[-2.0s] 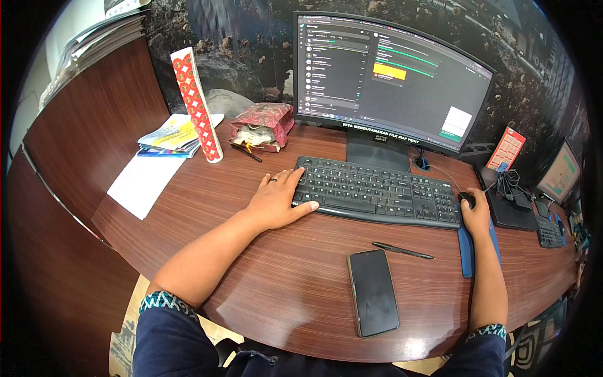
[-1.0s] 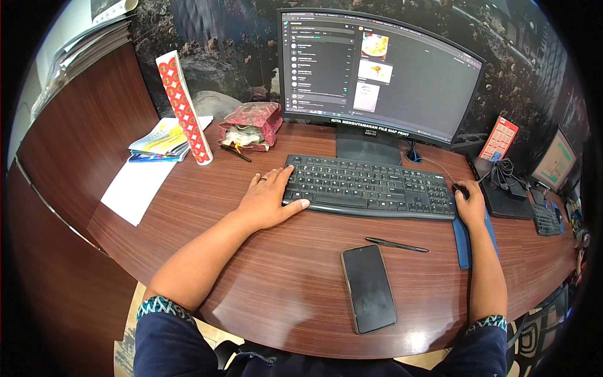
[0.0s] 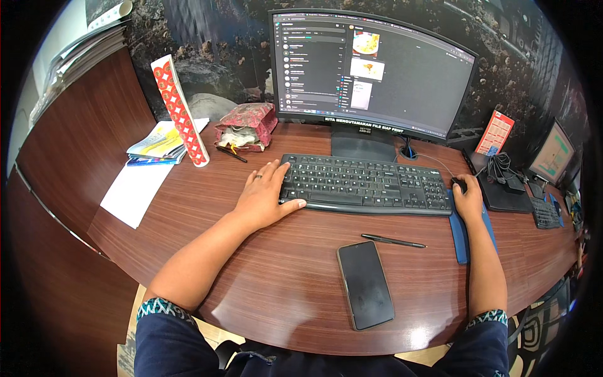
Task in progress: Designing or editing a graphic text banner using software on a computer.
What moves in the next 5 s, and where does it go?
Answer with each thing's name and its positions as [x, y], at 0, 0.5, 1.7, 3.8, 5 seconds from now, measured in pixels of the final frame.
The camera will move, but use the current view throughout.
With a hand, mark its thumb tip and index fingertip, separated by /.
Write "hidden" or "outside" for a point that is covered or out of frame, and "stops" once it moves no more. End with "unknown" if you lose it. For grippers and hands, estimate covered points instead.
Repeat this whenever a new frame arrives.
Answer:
left hand: [302, 203]/[285, 165] [302, 203]/[302, 182] [324, 207]/[319, 182] [298, 202]/[278, 161] [297, 202]/[277, 162]

